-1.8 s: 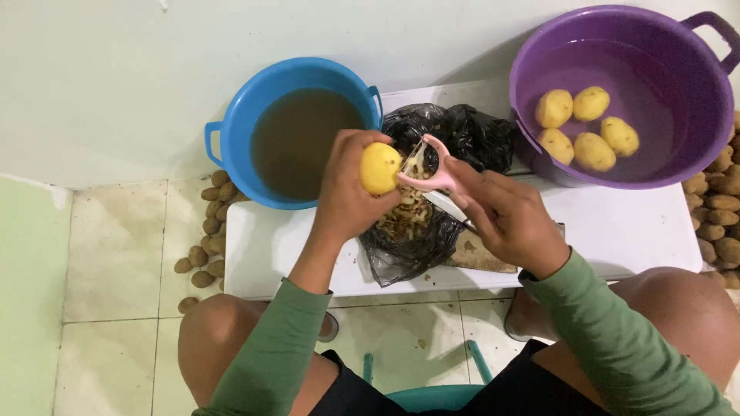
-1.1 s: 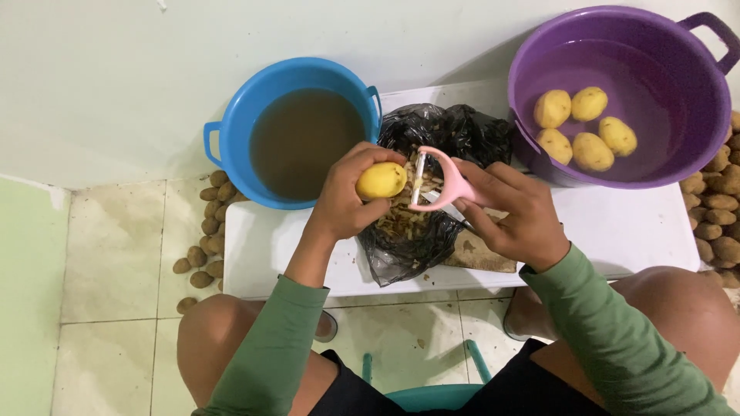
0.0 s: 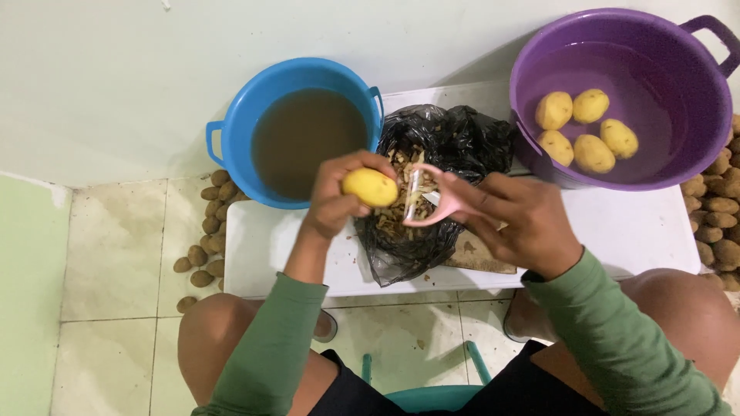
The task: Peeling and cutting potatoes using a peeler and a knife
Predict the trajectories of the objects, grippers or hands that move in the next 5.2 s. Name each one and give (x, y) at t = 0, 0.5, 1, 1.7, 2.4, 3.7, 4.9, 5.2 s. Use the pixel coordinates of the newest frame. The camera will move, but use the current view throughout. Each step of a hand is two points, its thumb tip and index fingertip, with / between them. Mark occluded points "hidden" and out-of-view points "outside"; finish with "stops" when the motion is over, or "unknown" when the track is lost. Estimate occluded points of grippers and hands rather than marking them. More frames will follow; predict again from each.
peeled yellow potato: (370, 187) (376, 192) (376, 191) (373, 181) (390, 204) (392, 200) (402, 195) (395, 179)
pink peeler: (442, 199) (426, 201) (425, 201) (442, 172) (426, 181) (443, 177) (480, 180) (477, 180)
kitchen knife: (435, 199) (435, 199) (435, 199) (435, 199) (435, 199) (435, 199) (435, 199) (466, 222)
left hand: (369, 211)/(394, 174) (378, 215)/(399, 183) (377, 211)/(400, 184) (387, 202)/(379, 156) (402, 227)/(414, 178) (402, 219)/(401, 187) (419, 219)/(413, 173) (410, 197)/(410, 149)
right hand: (459, 209)/(444, 182) (449, 215)/(435, 185) (449, 214)/(432, 182) (462, 190)/(454, 157) (455, 189)/(442, 175) (454, 187)/(444, 170) (488, 208)/(491, 177) (471, 240)/(482, 220)

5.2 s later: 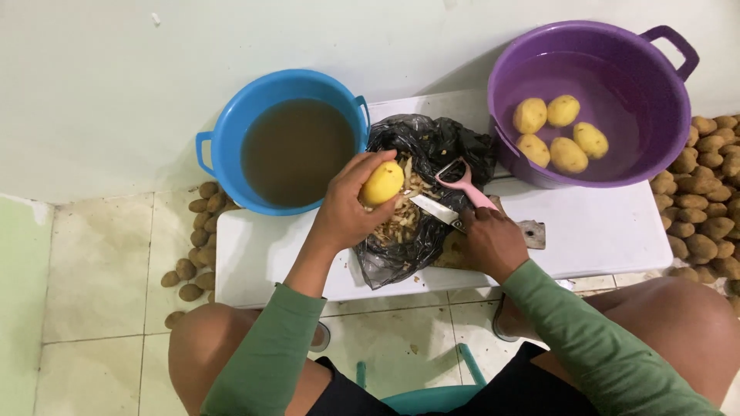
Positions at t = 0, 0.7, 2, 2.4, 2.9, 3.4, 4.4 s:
peeled yellow potato: (383, 183) (372, 189) (360, 179) (360, 178) (362, 174) (372, 181) (358, 173)
kitchen knife: (449, 216) (448, 186) (422, 197) (416, 197) (416, 200) (409, 203) (426, 192)
left hand: (398, 199)/(396, 153) (381, 208)/(386, 166) (369, 193)/(373, 156) (366, 190)/(371, 150) (373, 191)/(369, 141) (392, 194)/(369, 139) (368, 179)/(359, 143)
right hand: (458, 241)/(468, 221) (466, 195)/(467, 190) (463, 211)/(457, 193) (461, 213)/(452, 197) (460, 216)/(451, 201) (453, 218)/(442, 204) (466, 210)/(458, 196)

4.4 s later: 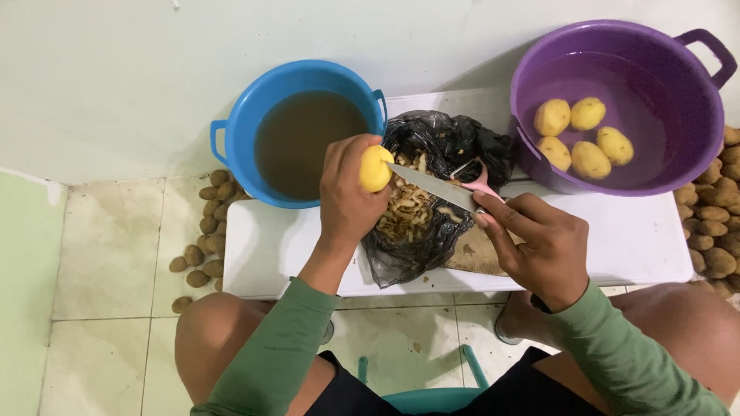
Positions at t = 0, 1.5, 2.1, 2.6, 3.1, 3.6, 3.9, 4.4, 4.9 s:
peeled yellow potato: (375, 169) (394, 175) (396, 177) (365, 158) (359, 153) (366, 154) (373, 157) (380, 161) (377, 155)
kitchen knife: (460, 196) (465, 182) (475, 175) (452, 201) (450, 202) (448, 191) (445, 202) (452, 201) (441, 204)
left hand: (385, 175)/(378, 138) (403, 187)/(393, 141) (392, 162)/(405, 151) (339, 138)/(360, 128) (333, 140)/(344, 119) (338, 150)/(345, 128) (348, 152)/(358, 126) (361, 158)/(362, 131) (369, 150)/(360, 122)
right hand: (486, 213)/(479, 197) (489, 191)/(479, 187) (499, 184)/(488, 174) (476, 212)/(469, 200) (471, 220)/(465, 203) (470, 216)/(467, 195) (465, 221)/(462, 204) (472, 220)/(468, 204) (465, 225)/(456, 210)

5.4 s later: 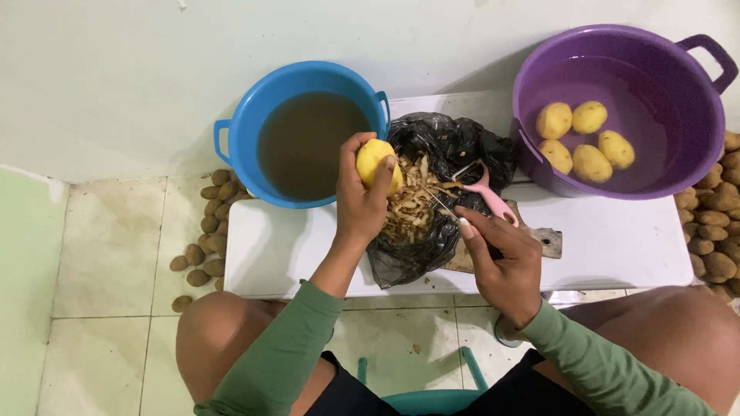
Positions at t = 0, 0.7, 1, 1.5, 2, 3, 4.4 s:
peeled yellow potato: (378, 166) (370, 163) (371, 166) (382, 177) (399, 187) (455, 203) (612, 102)
kitchen knife: (447, 210) (458, 200) (454, 203) (451, 190) (454, 188) hidden (450, 224)
left hand: (388, 158)/(372, 135) (375, 154)/(365, 131) (347, 144)/(370, 136) (363, 155)/(384, 150) (382, 163)/(401, 163) (441, 212)/(451, 187) (428, 192)/(440, 178)
right hand: (468, 226)/(460, 209) (472, 211)/(471, 200) (475, 219)/(463, 201) (482, 200)/(469, 213) (481, 197)/(472, 209) (496, 192)/(456, 175) (633, 100)/(636, 99)

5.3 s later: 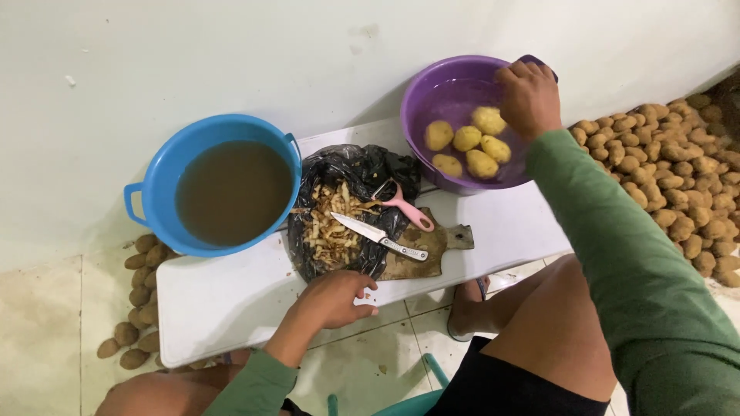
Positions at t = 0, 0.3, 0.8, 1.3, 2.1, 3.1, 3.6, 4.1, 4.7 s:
pink peeler: (400, 202) (400, 202) (395, 200) (388, 206) (397, 200) (393, 203) (375, 172) (361, 159) (361, 159)
kitchen knife: (379, 237) (379, 237) (379, 237) (379, 237) (395, 229) (382, 192) (369, 189) (365, 185) (460, 150)
black plastic bag of peels: (345, 217) (345, 217) (345, 217) (339, 220) (341, 207) (355, 175) (343, 176) stops
left hand: (375, 313)/(374, 289) (374, 310)/(368, 289) (353, 259)/(347, 259) (357, 307)/(343, 303) (362, 279)/(354, 252) (338, 181)/(322, 145) (353, 229)/(339, 206) (362, 252)/(358, 250) (428, 169)/(417, 162)
right hand: (512, 86)/(496, 73) (495, 79)/(504, 62) (414, 222)/(414, 208) (391, 220)/(400, 211) (391, 218)/(399, 221) (401, 217)/(403, 203) (388, 196)/(386, 176) (382, 199)/(388, 201) (481, 174)/(484, 157)

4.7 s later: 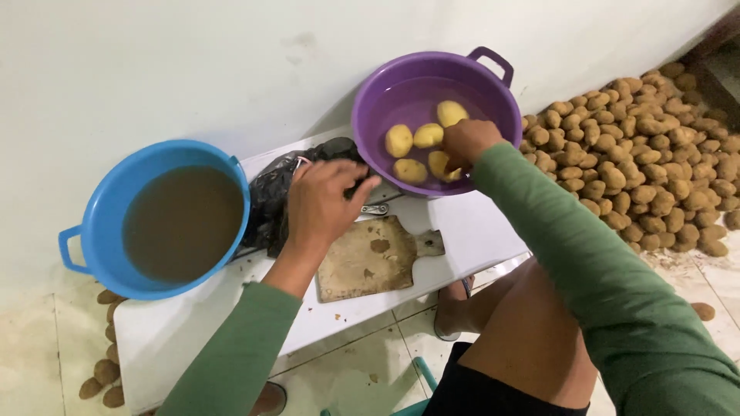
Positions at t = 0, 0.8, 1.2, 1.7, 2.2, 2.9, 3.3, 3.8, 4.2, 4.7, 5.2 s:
kitchen knife: (368, 209) (368, 209) (368, 209) (368, 209) (368, 209) hidden hidden hidden hidden (385, 256) (356, 298)
peeled yellow potato: (443, 165) (446, 123) (436, 117) (469, 77) (443, 117) (435, 105) (415, 93) (416, 81) (395, 82) (335, 148) (361, 255)
left hand: (378, 180)/(367, 173) (446, 160)/(445, 116) (436, 144)/(425, 129) (421, 136)/(408, 146) (423, 115)/(407, 129) (432, 128)/(440, 90) (427, 108)/(405, 72) (434, 106)/(419, 66) (417, 99)/(399, 68) (337, 174)/(335, 124) (363, 270)/(355, 247)
right hand: (448, 171)/(450, 153) (443, 133)/(450, 119) (443, 113)/(438, 105) (455, 84)/(470, 57) (441, 128)/(440, 106) (448, 95)/(453, 84) (487, 93)/(490, 92) (358, 218)/(353, 215) (359, 200)/(356, 200) (385, 216)/(384, 196) (397, 283)/(396, 270)

